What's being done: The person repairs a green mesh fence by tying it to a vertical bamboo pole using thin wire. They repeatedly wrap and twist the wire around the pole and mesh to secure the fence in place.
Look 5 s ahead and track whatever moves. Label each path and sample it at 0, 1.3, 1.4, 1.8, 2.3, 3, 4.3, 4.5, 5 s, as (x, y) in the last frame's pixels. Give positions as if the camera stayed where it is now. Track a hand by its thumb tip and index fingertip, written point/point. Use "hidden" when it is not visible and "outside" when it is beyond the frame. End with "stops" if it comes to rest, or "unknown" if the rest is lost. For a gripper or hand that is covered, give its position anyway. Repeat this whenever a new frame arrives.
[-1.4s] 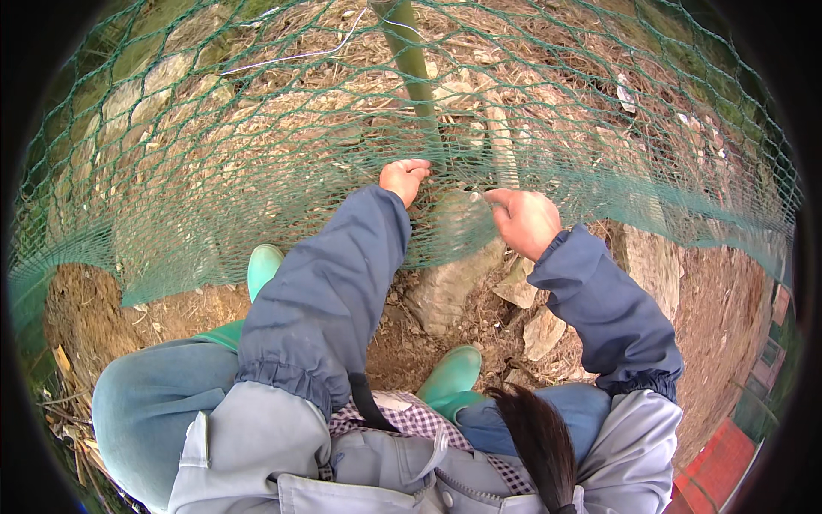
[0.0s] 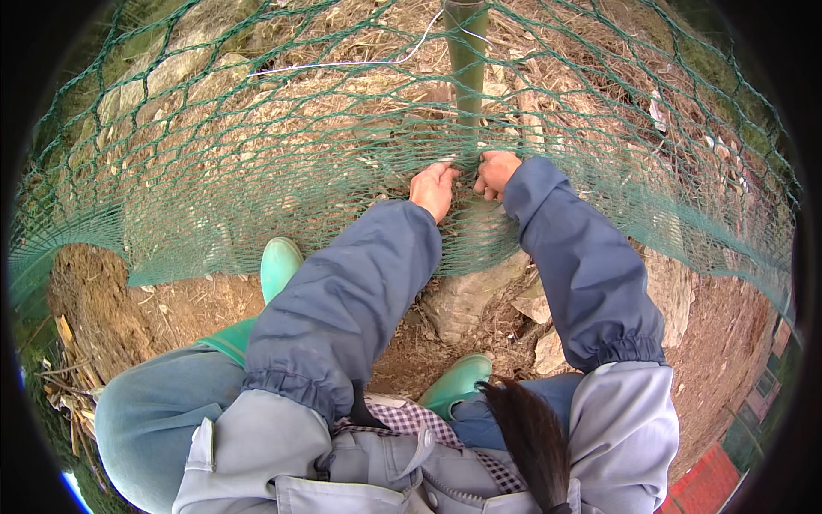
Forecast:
short thin metal tie wire: (470, 164) (462, 175) (464, 177) (478, 182) (477, 170) (475, 179) stops
left hand: (451, 171)/(450, 165) (455, 184)/(454, 184) (453, 185)/(453, 182) (456, 193)/(456, 186) (455, 195)/(453, 193) (462, 203)/(458, 198) (455, 203)/(462, 195) (457, 198)/(457, 195) (463, 205)/(467, 200)
right hand: (479, 170)/(475, 173) (468, 175)/(487, 170) (471, 172)/(484, 170) (502, 181)/(492, 179) (501, 184)/(489, 165) (499, 184)/(487, 178) (489, 178)/(490, 175) (492, 179)/(494, 177) (495, 189)/(487, 188)

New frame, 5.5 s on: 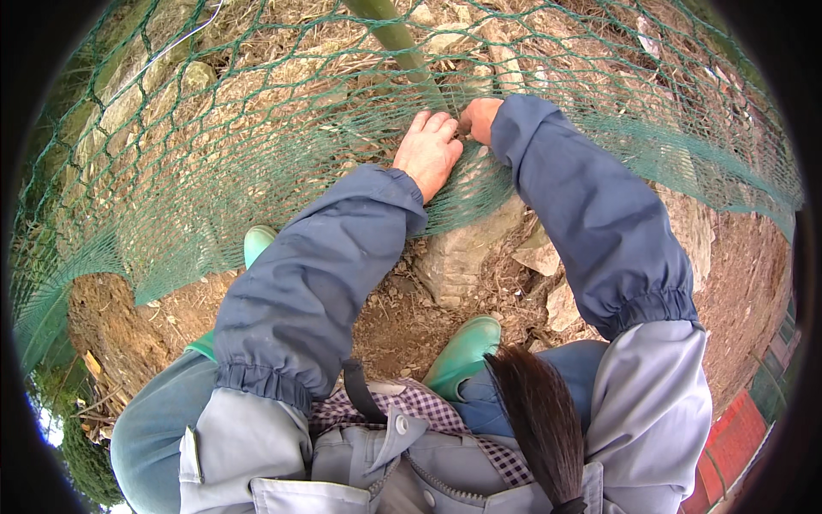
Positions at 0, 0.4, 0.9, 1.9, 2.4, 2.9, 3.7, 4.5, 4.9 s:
left hand: (451, 151)/(453, 145) (448, 134)/(448, 132) (453, 132)/(453, 132) (455, 132)/(454, 130) (453, 133)/(450, 133) (453, 134)/(451, 134) (454, 130)/(451, 128) (456, 131)/(454, 128) (452, 133)/(451, 134)
right hand: (478, 131)/(462, 131) (470, 137)/(471, 137) (501, 120)/(506, 120) (483, 126)/(479, 121) (469, 121)/(475, 121) (479, 130)/(479, 130) (469, 136)/(455, 120) (469, 136)/(466, 117) (476, 139)/(468, 130)

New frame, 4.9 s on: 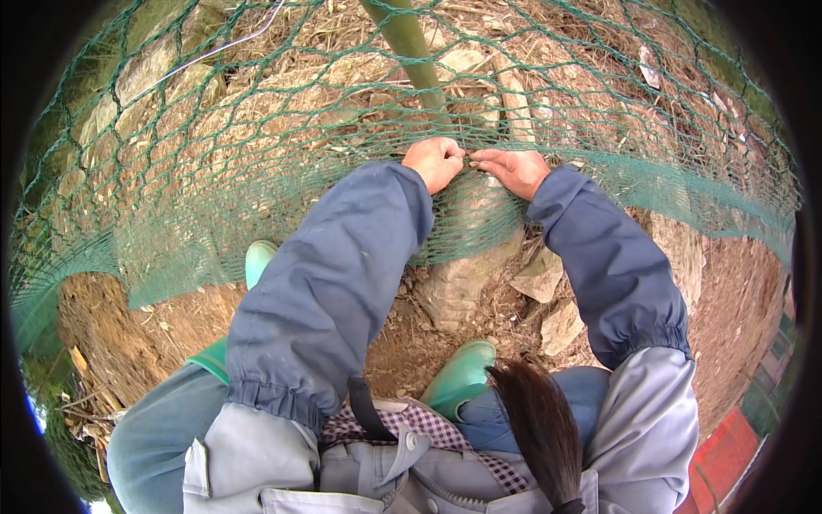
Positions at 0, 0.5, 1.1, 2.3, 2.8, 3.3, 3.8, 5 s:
left hand: (458, 161)/(457, 161) (455, 173)/(452, 171) (461, 202)/(463, 200) (429, 146)/(436, 140) (445, 180)/(457, 171) (444, 156)/(449, 149) (449, 165)/(450, 153) (448, 159)/(444, 160)
right hand: (481, 167)/(473, 158) (475, 163)/(468, 156) (465, 169)/(457, 163) (469, 171)/(464, 166) (470, 169)/(468, 165) (479, 169)/(475, 165) (457, 164)/(460, 165) (467, 160)/(456, 149)

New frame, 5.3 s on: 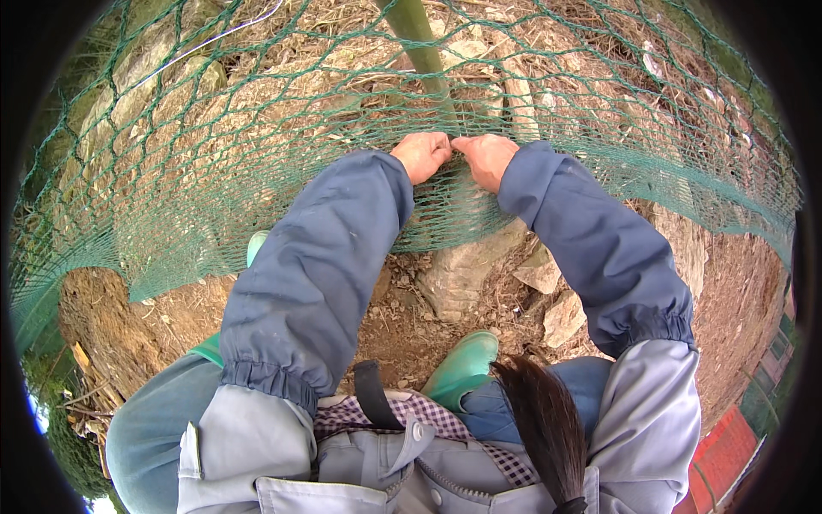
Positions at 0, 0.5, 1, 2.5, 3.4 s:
short thin metal tie wire: (452, 143) (439, 148) (440, 156) (424, 142) (426, 149)
left hand: (448, 153)/(444, 154) (435, 163)/(432, 162) (434, 168)/(432, 165) (410, 137)/(416, 144) (419, 150)/(417, 150)
right hand: (472, 162)/(455, 142) (461, 165)/(438, 140) (451, 159)/(447, 150) (449, 154)/(439, 148) (438, 154)/(428, 151)

